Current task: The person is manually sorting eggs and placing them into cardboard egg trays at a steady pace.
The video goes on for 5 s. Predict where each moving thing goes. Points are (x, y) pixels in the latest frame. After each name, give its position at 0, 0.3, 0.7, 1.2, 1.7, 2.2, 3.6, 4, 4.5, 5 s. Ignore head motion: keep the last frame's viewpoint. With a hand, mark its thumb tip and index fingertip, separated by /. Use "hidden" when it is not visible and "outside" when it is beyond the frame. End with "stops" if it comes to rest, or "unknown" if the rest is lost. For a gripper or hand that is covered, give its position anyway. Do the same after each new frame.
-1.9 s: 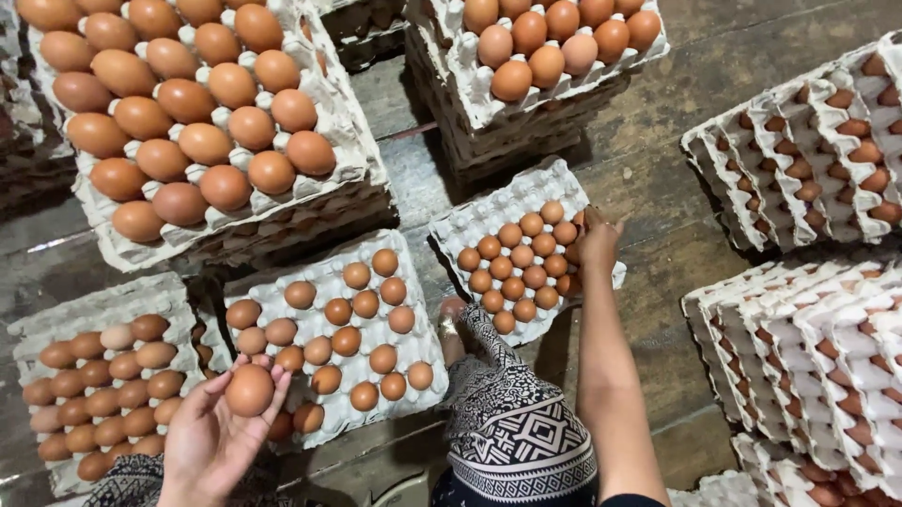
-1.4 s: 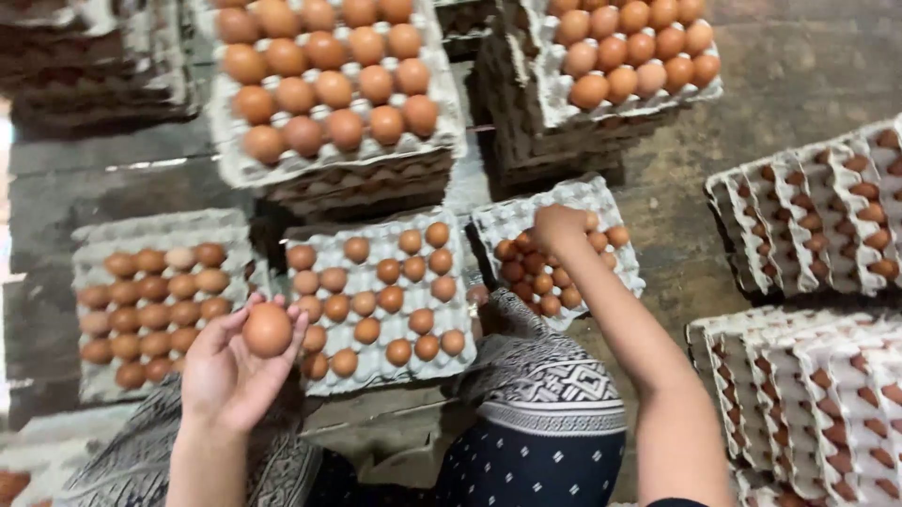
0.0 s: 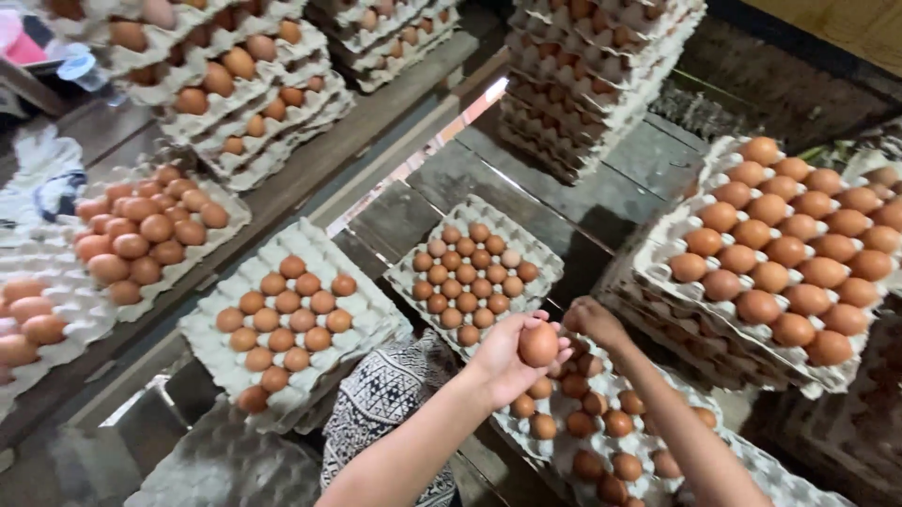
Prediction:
large brown egg: (537, 344) (539, 338) (569, 339) (598, 356) (620, 371) (610, 368) (612, 367) (628, 374) (621, 375) (644, 387)
brown egg: hidden (623, 303) (664, 327) (707, 400) (685, 437) (684, 429) (705, 430) (708, 433) (722, 437) (789, 478)
left hand: (539, 323)/(541, 319) (538, 317)/(541, 311) (569, 313)/(575, 309) (600, 328)/(605, 323) (618, 343)/(624, 339) (608, 341)/(614, 337) (608, 325)/(623, 345) (642, 366)/(628, 361) (625, 340)/(635, 355) (649, 359)/(655, 370)
right hand: (570, 307)/(565, 306) (638, 290)/(612, 285) (663, 310)/(668, 301) (752, 360)/(699, 366) (703, 417)/(686, 396) (701, 409)/(685, 392) (718, 413)/(702, 396) (726, 421)/(711, 400) (703, 419)/(708, 402) (774, 468)/(794, 453)

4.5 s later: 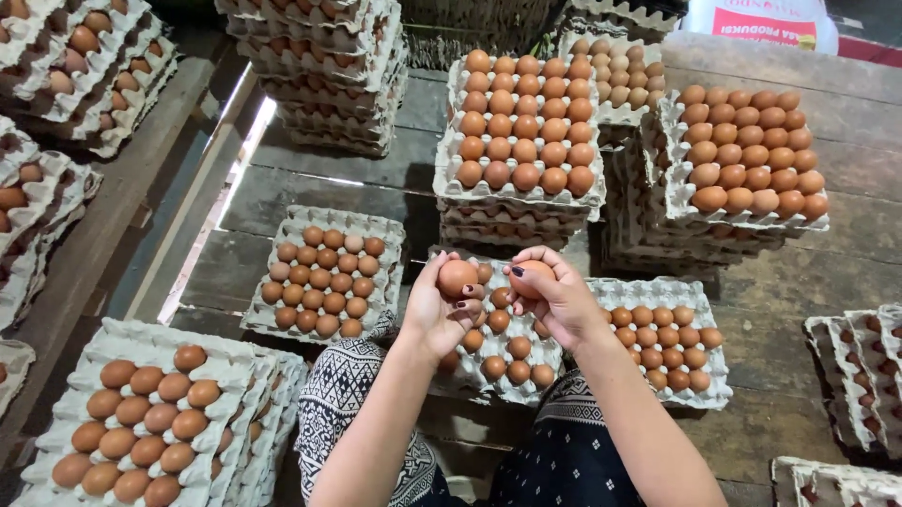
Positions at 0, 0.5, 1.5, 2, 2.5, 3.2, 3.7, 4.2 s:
large brown egg: (457, 279) (479, 278) (491, 289) (487, 288) (495, 291) (469, 259) (396, 254) (372, 259)
brown egg: (531, 277) (584, 279) (687, 391) (699, 356) (705, 355) stops
left hand: (445, 251)/(458, 258) (470, 255)/(479, 261) (487, 271)/(499, 278) (484, 270)/(493, 276) (490, 273)/(499, 276) (459, 242)/(471, 240) (382, 239)/(394, 238) (356, 246)/(367, 241)
right hand: (516, 273)/(517, 260) (574, 278)/(585, 261) (695, 389)/(700, 387) (695, 361)/(711, 355) (707, 365)/(712, 353) (613, 312)/(605, 296) (509, 307)/(504, 293) (492, 316)/(492, 312)

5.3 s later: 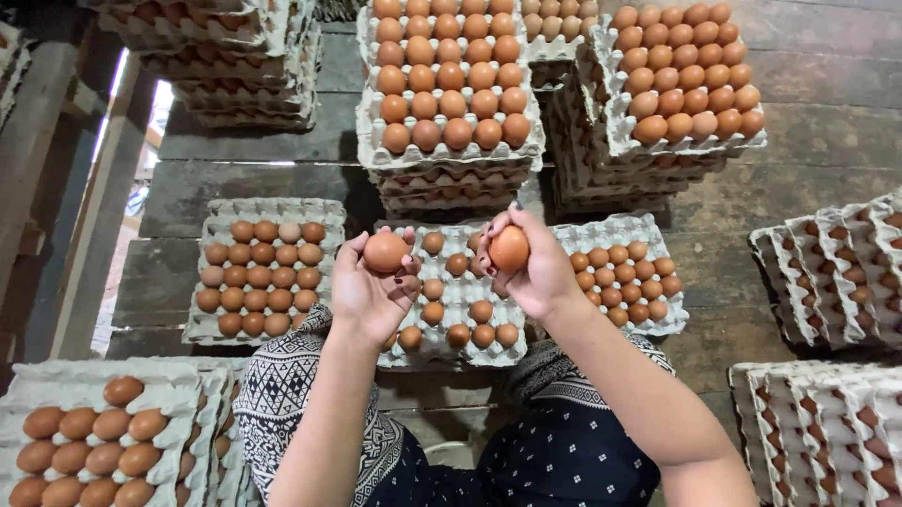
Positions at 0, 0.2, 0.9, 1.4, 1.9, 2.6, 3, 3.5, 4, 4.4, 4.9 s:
large brown egg: (385, 253) (409, 249) (441, 245) (490, 271) (518, 311) (510, 294) (479, 266) (309, 244) (228, 273) (193, 293) (196, 291)
brown egg: (507, 248) (514, 239) (527, 244) (607, 285) (670, 319) (662, 303) stops
left hand: (368, 237)/(385, 233) (392, 231)/(410, 228) (421, 225)/(440, 223) (474, 246)/(516, 265) (507, 283)/(538, 323) (498, 270)/(525, 301) (460, 238)/(488, 251) (281, 237)/(321, 230) (193, 275)/(238, 261) (155, 294)/(203, 275) (158, 293)/(206, 275)
right hand: (512, 209)/(495, 232) (515, 222)/(503, 214) (534, 200)/(505, 220) (604, 283)/(598, 263) (667, 317)/(684, 316) (663, 313)/(669, 293) (667, 328)/(706, 306) (652, 241)/(646, 219) (438, 309)/(437, 291) (382, 290)/(370, 284) (392, 296)/(376, 277)

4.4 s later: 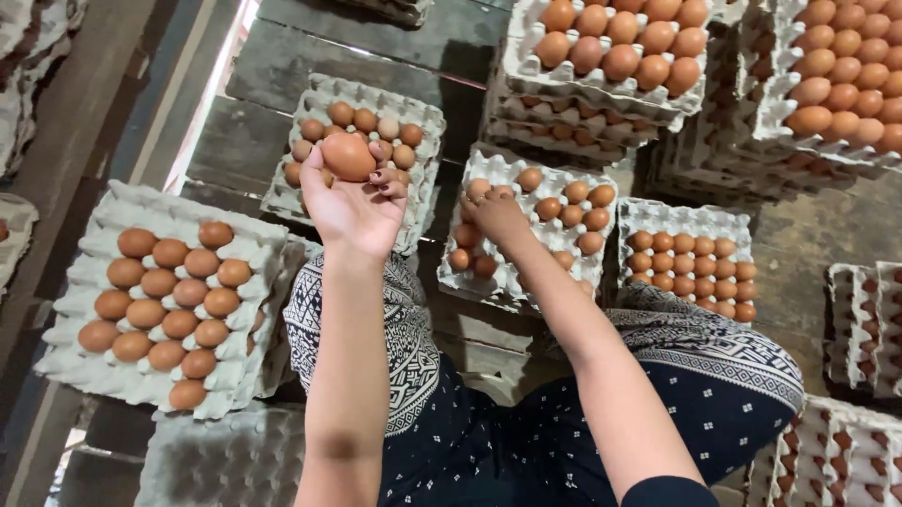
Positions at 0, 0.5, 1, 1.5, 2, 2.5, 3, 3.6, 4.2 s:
large brown egg: (348, 156) (356, 155) (373, 157) (370, 156) (386, 159) (456, 171) (548, 189) (521, 174) (513, 172)
brown egg: (467, 235) (467, 235) (467, 235) (465, 236) (464, 232) (511, 244) (590, 251) (678, 244) (702, 220)
left hand: (318, 146)/(359, 142) (324, 145)/(366, 142) (343, 145)/(382, 148) (339, 145)/(381, 147) (357, 145)/(396, 148) (435, 146)/(474, 153) (539, 156)/(570, 175) (508, 145)/(536, 161) (503, 150)/(525, 163)
right hand: (481, 215)/(468, 206) (485, 224)/(473, 201) (484, 225)/(476, 201) (464, 232)/(469, 218) (468, 232)/(475, 223) (519, 266)/(527, 230) (602, 270)/(610, 238) (687, 247)/(691, 253) (705, 222)/(708, 216)

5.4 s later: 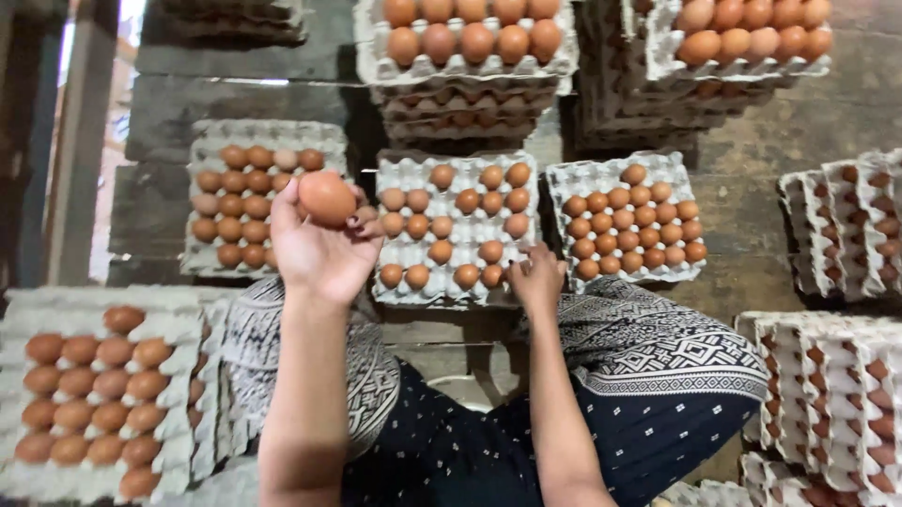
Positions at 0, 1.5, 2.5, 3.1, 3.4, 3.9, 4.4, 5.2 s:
large brown egg: (327, 199) (39, 363) outside (28, 322) (58, 301) (199, 225) (339, 176) (391, 169)
brown egg: (390, 275) (273, 274) (198, 259) (207, 258) stops
left hand: (293, 181)/(334, 177) outside/(33, 346) outside outside/(21, 311) (15, 311)/(51, 282) (158, 219)/(195, 201) (312, 161)/(345, 152) (371, 147)/(396, 153)
right hand: (515, 263)/(519, 251) (281, 287)/(276, 255) (194, 272)/(182, 254) (259, 225)/(262, 228) (375, 234)/(372, 248) (499, 243)/(498, 236) (530, 269)/(538, 256) (518, 291)/(527, 271)

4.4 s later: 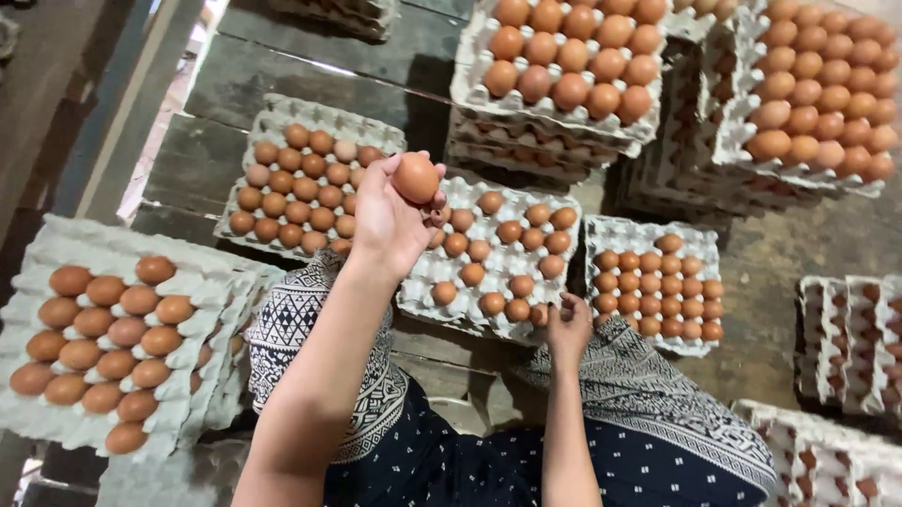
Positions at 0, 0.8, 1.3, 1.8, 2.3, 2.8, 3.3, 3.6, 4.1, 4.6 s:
large brown egg: (414, 177) (466, 183) (465, 184) (408, 178) (366, 258) (239, 413) (189, 470) (64, 440) (98, 415) (56, 458)
brown egg: (517, 310) (517, 310) (518, 309) (513, 291) (449, 284) (307, 333) hidden hidden hidden hidden
left hand: (396, 158)/(423, 156) (455, 159)/(473, 169) (453, 161)/(472, 171) (388, 156)/(409, 163) (342, 242)/(370, 229) (234, 376)/(240, 347) (209, 478)/(191, 446) (82, 442)/(54, 441) (101, 421)/(85, 410) (34, 477)/(65, 426)
right hand: (552, 306)/(563, 295) (534, 324)/(547, 307) (517, 328)/(529, 304) (506, 309)/(521, 280) (455, 283)/(455, 267) (316, 358)/(313, 298) (221, 490)/(200, 485) (237, 488)/(212, 488) (247, 483)/(218, 482) (255, 474)/(230, 473)

